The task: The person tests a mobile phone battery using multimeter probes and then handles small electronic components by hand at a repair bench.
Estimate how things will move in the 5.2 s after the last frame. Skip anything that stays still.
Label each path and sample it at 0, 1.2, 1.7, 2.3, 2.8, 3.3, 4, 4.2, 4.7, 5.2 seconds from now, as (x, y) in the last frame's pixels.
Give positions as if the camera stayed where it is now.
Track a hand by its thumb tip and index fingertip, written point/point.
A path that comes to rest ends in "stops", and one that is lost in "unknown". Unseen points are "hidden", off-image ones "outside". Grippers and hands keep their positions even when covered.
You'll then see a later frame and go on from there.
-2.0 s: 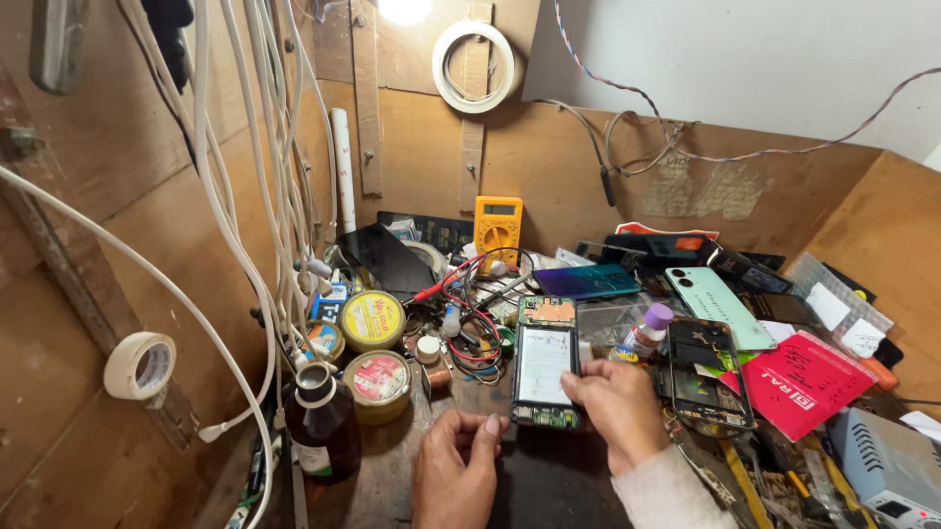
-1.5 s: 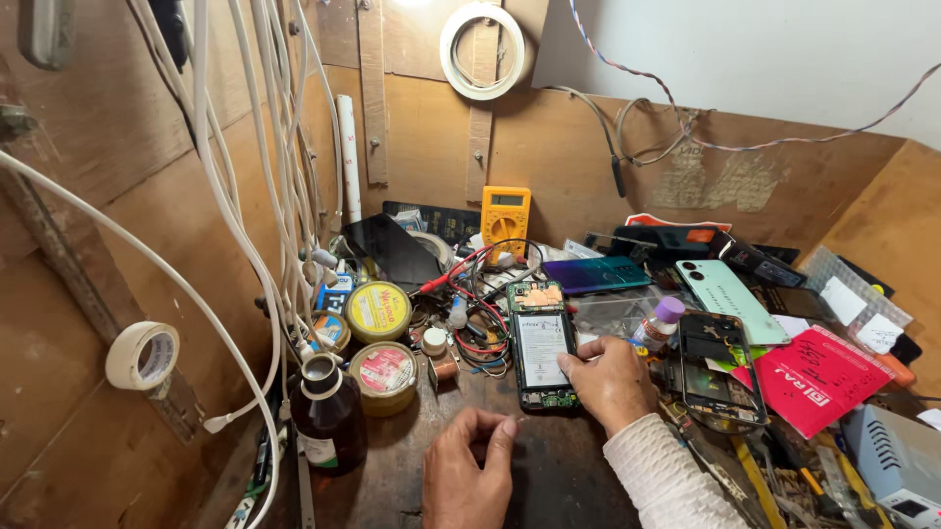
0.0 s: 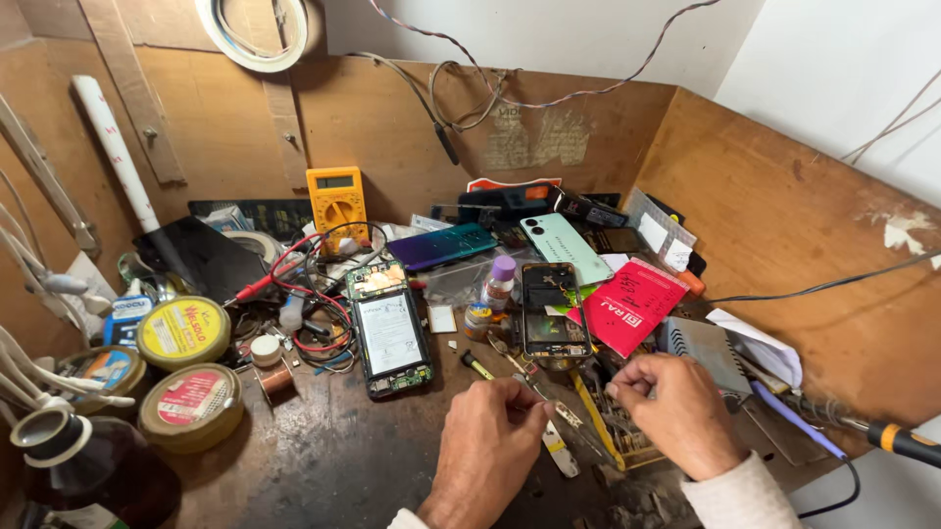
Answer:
small thin metal blade: hidden hidden hidden (446, 400) (449, 401) (431, 405) (404, 411) (396, 418) (390, 423) (390, 423)
left hand: (548, 405)/(529, 411) (432, 421)/(432, 434) (381, 427)/(381, 441) (372, 418)/(377, 431) stops
right hand: (610, 389)/(622, 389) (615, 351)/(619, 355) (472, 412)/(459, 390) (448, 408)/(459, 401) (455, 403)/(468, 396) (441, 404)/(463, 401) (422, 416)/(410, 403) (410, 423)/(402, 411) (408, 423)/(398, 414) (424, 432)/(400, 420)

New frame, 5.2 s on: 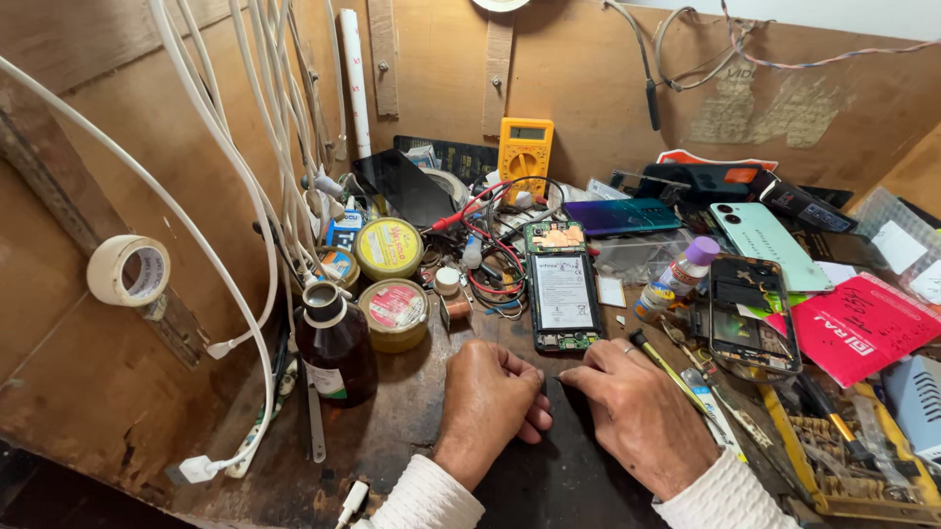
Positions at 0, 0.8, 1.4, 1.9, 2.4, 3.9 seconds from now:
small thin metal blade: (559, 378) (577, 377) (571, 373) (583, 363) (573, 362) (556, 369)
left hand: (536, 371)/(536, 386) (542, 378)/(542, 388) (542, 366)/(539, 374) (535, 373)/(538, 381) (538, 375)/(542, 382) (532, 367)/(523, 368)
right hand: (591, 397)/(571, 378) (599, 395)/(592, 375) (593, 381)/(584, 370) (594, 374)/(596, 361) (584, 373)/(580, 367) (580, 372)/(566, 360)

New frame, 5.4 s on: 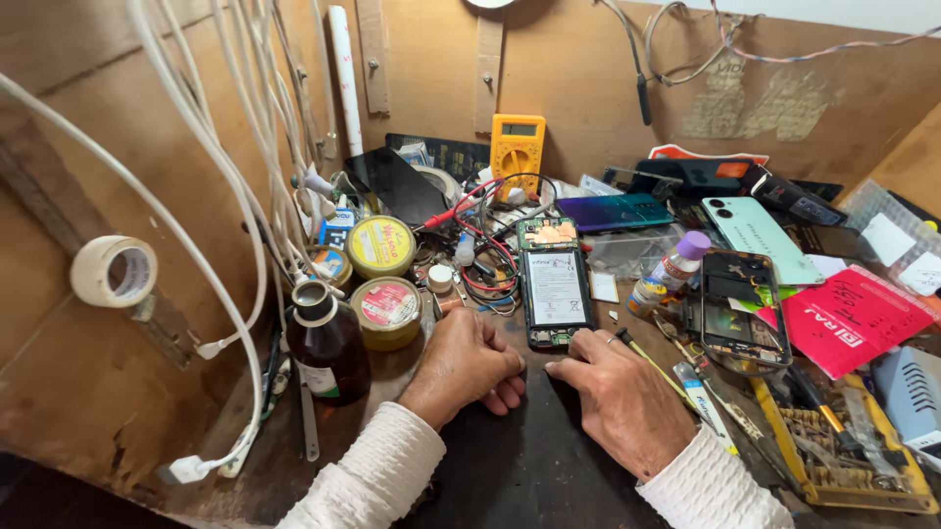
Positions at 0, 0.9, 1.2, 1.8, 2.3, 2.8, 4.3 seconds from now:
right hand: (583, 387)/(554, 369) (614, 379)/(615, 363) (613, 405)/(617, 388) (591, 418)/(597, 406) (577, 430)/(587, 414) (575, 427)/(585, 412) (589, 406)/(598, 395)

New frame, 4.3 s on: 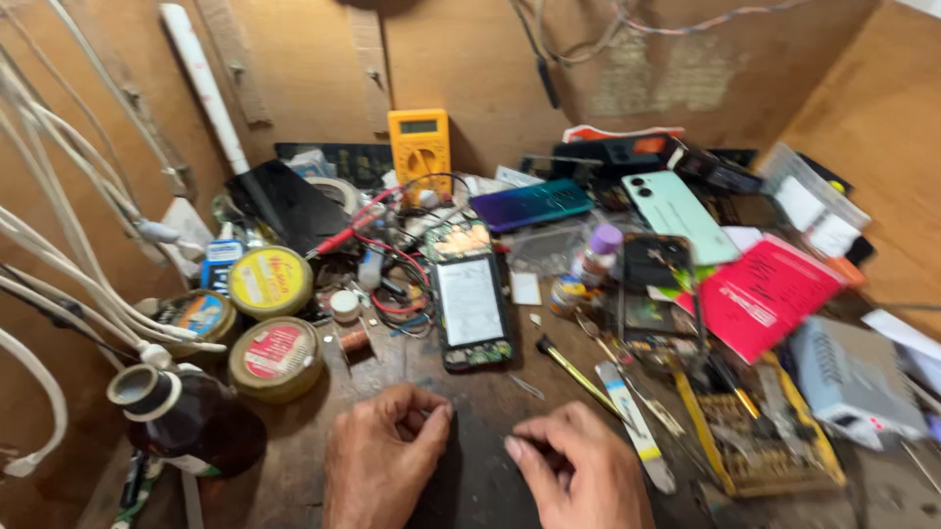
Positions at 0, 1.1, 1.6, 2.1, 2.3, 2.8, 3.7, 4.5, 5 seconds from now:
black and gold handled precision tool: (734, 386) (759, 392) (805, 399) (676, 404) (657, 411) (642, 427) (686, 419) (588, 436) (580, 434)
small paste jar: (566, 298) (566, 298) (566, 298) (566, 298) (566, 298) (566, 298) hidden (550, 439) (542, 438)
small yellow and blue jar lid: (569, 289) (569, 289) (569, 289) (569, 289) (569, 289) (569, 289) hidden (562, 436) (550, 441)
left hand: (449, 406)/(439, 406) (449, 421)/(440, 420) (443, 419)/(436, 427) (452, 426)/(441, 424) (456, 429)/(438, 422) (355, 354)/(389, 378) (565, 311)/(557, 297) (533, 465)/(528, 404) (526, 471)/(519, 399)
right hand: (512, 440)/(522, 424) (763, 413)/(790, 386) (789, 412)/(812, 396) (700, 437)/(700, 420) (688, 453)/(684, 432) (671, 461)/(662, 431) (685, 466)/(663, 414) (537, 450)/(558, 421) (554, 452)/(562, 405)

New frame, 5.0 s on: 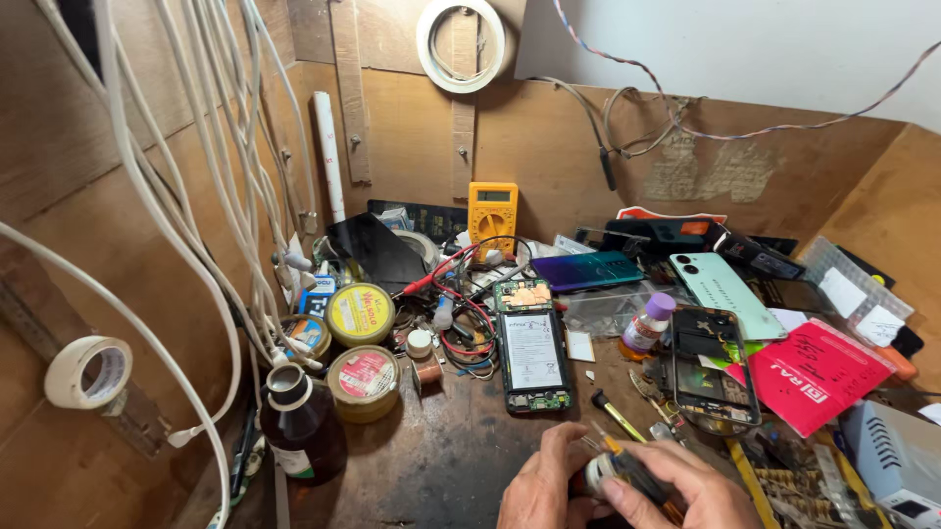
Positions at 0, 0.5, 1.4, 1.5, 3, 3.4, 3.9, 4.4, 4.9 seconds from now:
black and gold handled precision tool: (635, 472) (675, 395) (647, 497) (645, 495) (643, 467) (631, 480) (637, 479) (656, 494) (659, 494)
small paste jar: (594, 476) (588, 467) (582, 466) (582, 466) (563, 453) (578, 457) (571, 458) stops
small yellow and blue jar lid: (607, 473) (647, 395) (633, 387) stops
left hand: (581, 503)/(578, 432) (586, 498)/(566, 424) (583, 482)/(579, 431) (583, 482)/(578, 432) (563, 473)/(561, 425) stops
right hand: (610, 484)/(617, 443) (647, 410)/(665, 391) (641, 499)/(642, 474) (623, 492)/(624, 466) (659, 473)/(661, 460) (643, 499)/(635, 473) (651, 511)/(643, 474) (654, 480)/(666, 474) (685, 482)/(689, 486)

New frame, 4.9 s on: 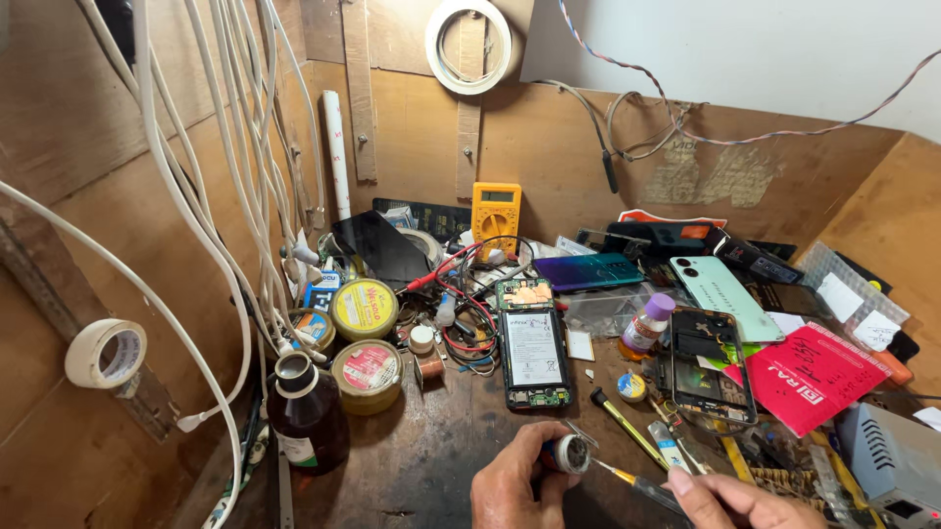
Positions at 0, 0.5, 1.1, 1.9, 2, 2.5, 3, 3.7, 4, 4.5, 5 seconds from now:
black and gold handled precision tool: (657, 494) (654, 495) (628, 492) (648, 488) (627, 489) (617, 484) (650, 481) (648, 488) (598, 470) (629, 472) (640, 470)
right hand: (683, 482)/(687, 486) (662, 491)/(662, 475) (641, 480)/(648, 472) (670, 481)/(671, 475) (642, 483)/(643, 473) (629, 471)/(632, 468) (671, 463)/(664, 474) (670, 476)/(667, 472) (604, 464)/(614, 452) (648, 453)/(650, 460) (658, 457)/(654, 458)

